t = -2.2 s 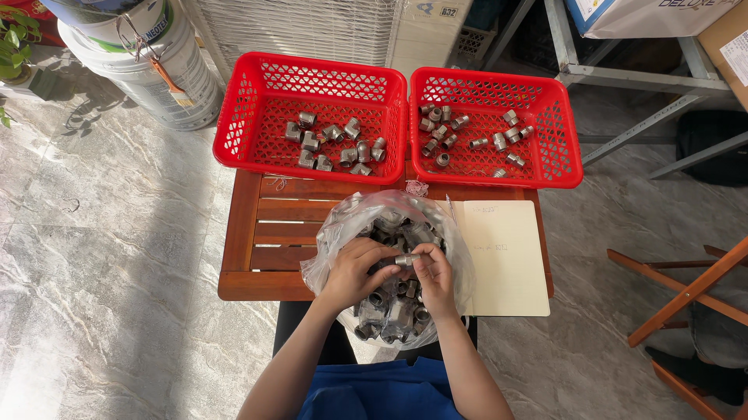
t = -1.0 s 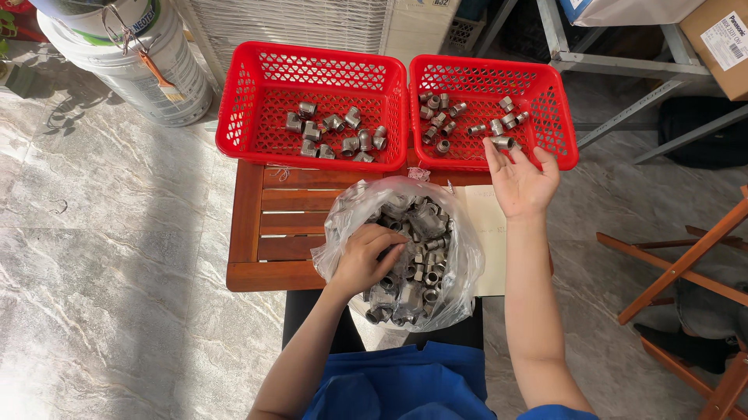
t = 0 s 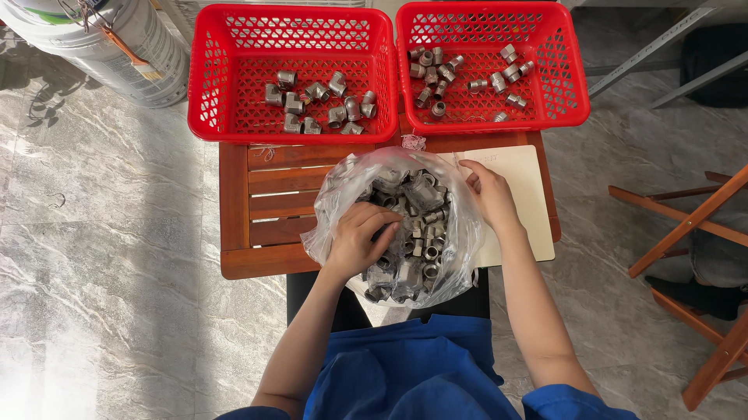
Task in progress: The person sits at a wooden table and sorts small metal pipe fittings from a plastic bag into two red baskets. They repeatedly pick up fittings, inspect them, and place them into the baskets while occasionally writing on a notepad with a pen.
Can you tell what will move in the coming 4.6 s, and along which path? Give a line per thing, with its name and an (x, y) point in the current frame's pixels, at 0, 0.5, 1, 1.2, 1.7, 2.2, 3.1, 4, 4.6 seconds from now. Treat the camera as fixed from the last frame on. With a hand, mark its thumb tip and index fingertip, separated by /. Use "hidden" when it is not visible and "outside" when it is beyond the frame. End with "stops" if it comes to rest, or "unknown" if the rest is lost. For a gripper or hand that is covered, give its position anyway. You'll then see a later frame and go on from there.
blue and clear ballpoint pen: hidden (493, 254) (517, 272) (556, 271) (578, 227) (546, 221) (543, 220) (546, 193) (552, 188)
right hand: (469, 185)/(462, 166) (495, 239)/(497, 235) (526, 274)/(520, 263) (560, 263)/(584, 266) (596, 205)/(578, 201) (543, 193)/(539, 197) (527, 200)/(532, 200) (525, 166)/(531, 176) (535, 160)/(540, 171)

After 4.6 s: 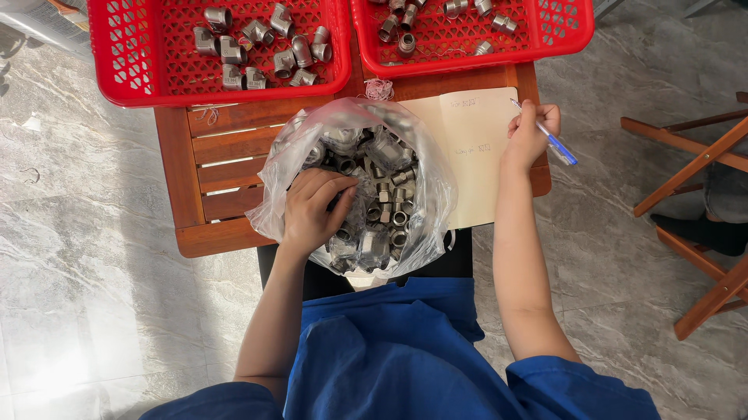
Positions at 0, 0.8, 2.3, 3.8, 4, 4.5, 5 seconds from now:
blue and clear ballpoint pen: (545, 132) (524, 132) (517, 130) (514, 128) (512, 129) (522, 132) (490, 137)
right hand: (526, 99)/(531, 113) (498, 102)/(502, 117) (493, 102)/(502, 116) (490, 94)/(501, 113) (488, 100)/(501, 113) (498, 100)/(505, 116) (470, 113)/(484, 112)

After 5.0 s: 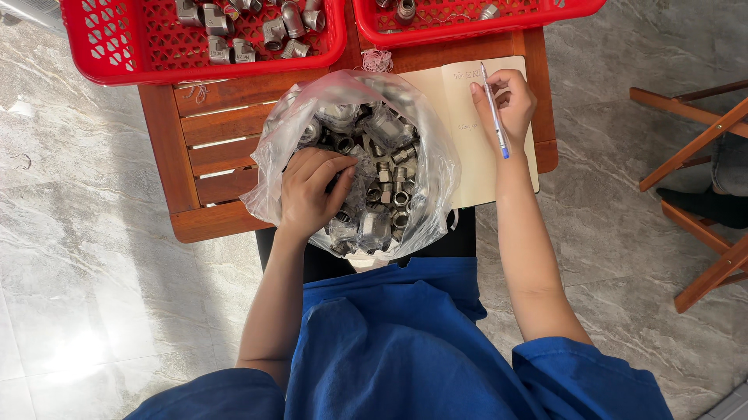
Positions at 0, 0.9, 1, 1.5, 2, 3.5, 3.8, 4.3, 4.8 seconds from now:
blue and clear ballpoint pen: (494, 110) (423, 91) stops
left hand: (352, 165)/(353, 163) (346, 166)/(349, 166) (347, 169)/(350, 168) (345, 169)/(348, 167) (345, 168)/(349, 168) (345, 178)/(342, 157) (346, 178)/(341, 159) (353, 195)/(341, 182) (353, 186)/(343, 166)
right hand: (473, 84)/(488, 83) (494, 78)/(496, 68) (474, 88)/(470, 83) (382, 177)/(375, 158) (384, 182)/(380, 159) (362, 177)/(381, 166) (369, 177)/(374, 154) (377, 182)/(379, 165) (376, 175)/(377, 158)

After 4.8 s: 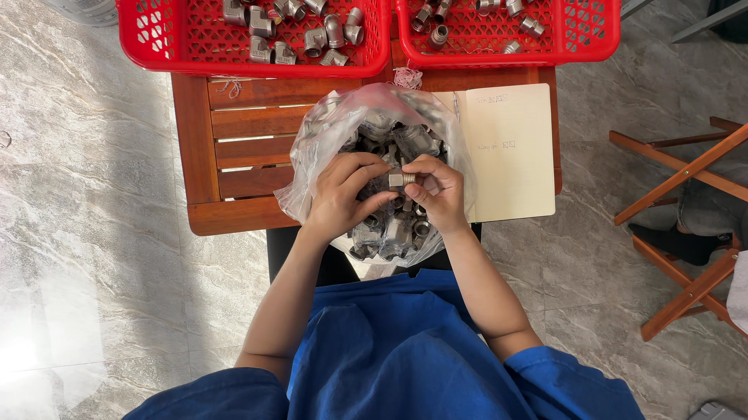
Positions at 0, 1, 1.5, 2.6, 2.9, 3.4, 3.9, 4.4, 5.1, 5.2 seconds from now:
left hand: (395, 192)/(387, 172) (387, 185)/(387, 169) (390, 191)/(392, 172) (386, 185)/(382, 167) (384, 184)/(382, 168) (388, 185)/(389, 165) (388, 182)/(392, 168) (385, 180)/(389, 162) (391, 187)/(391, 164) (391, 187)/(391, 164)
right hand: (408, 185)/(408, 169) (398, 178)/(397, 163) (398, 190)/(386, 167) (409, 182)/(398, 165) (407, 172)/(391, 163) (400, 176)/(387, 171) (395, 183)/(388, 162) (399, 182)/(392, 152) stops

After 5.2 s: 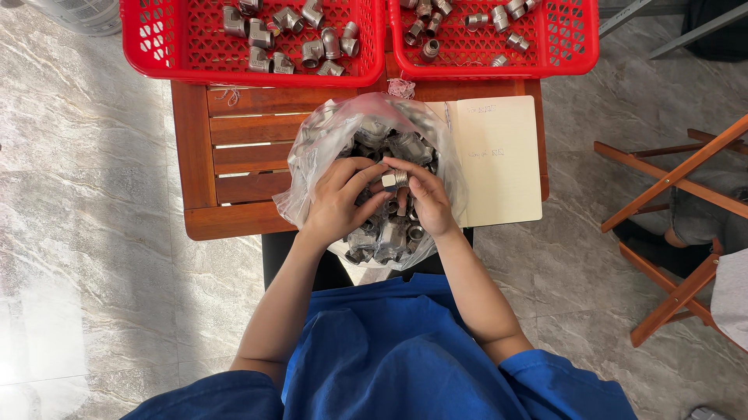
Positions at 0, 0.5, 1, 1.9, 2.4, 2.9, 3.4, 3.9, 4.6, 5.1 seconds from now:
blue and clear ballpoint pen: (448, 120) (448, 120) (448, 120) (448, 120) (448, 120) (448, 120) (448, 120) (524, 230) (560, 211) (617, 185)
hex threaded metal fitting: (394, 178) (384, 179) (378, 179) (385, 180) (423, 142) (445, 103) (466, 65) stops
left hand: (387, 191)/(387, 169) (381, 190)/(380, 166) (381, 189)/(380, 163) (387, 186)/(391, 170) (383, 183)/(386, 166) (380, 181)/(384, 167) (381, 182)/(384, 171) (383, 181)/(385, 166) stops
right hand: (410, 180)/(385, 156) (403, 177)/(387, 162) (399, 177)/(386, 163) (385, 193)/(388, 169) (442, 144)/(428, 139) (457, 99)/(459, 78) (459, 153)/(467, 154) (515, 228)/(511, 228) (527, 221)/(536, 197) (607, 190)/(587, 166)

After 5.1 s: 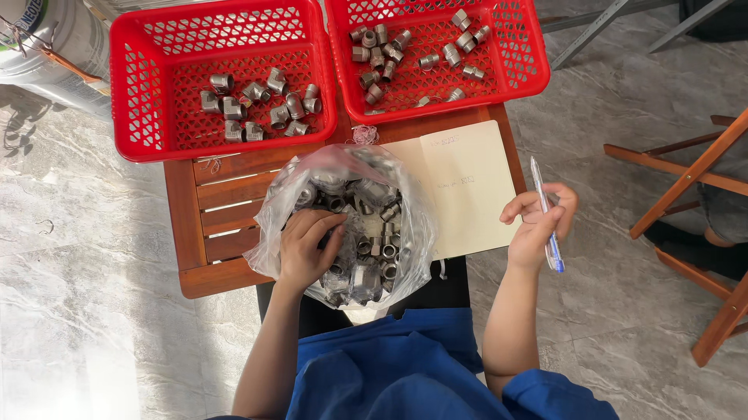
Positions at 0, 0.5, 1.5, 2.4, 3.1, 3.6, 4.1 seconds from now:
blue and clear ballpoint pen: (546, 215) (509, 199) (514, 192) (496, 156) (444, 176) (420, 166) (420, 166)
left hand: (340, 224)/(346, 219) (341, 223)/(348, 219) (342, 224)/(349, 219) (342, 226)/(348, 221) (339, 236)/(342, 234) stops
right hand: (566, 212)/(547, 189) (486, 177)/(494, 185) (485, 171)/(493, 182) (474, 141)/(478, 147) (449, 155)/(441, 145) (392, 219)/(382, 221) (381, 266)/(376, 247)

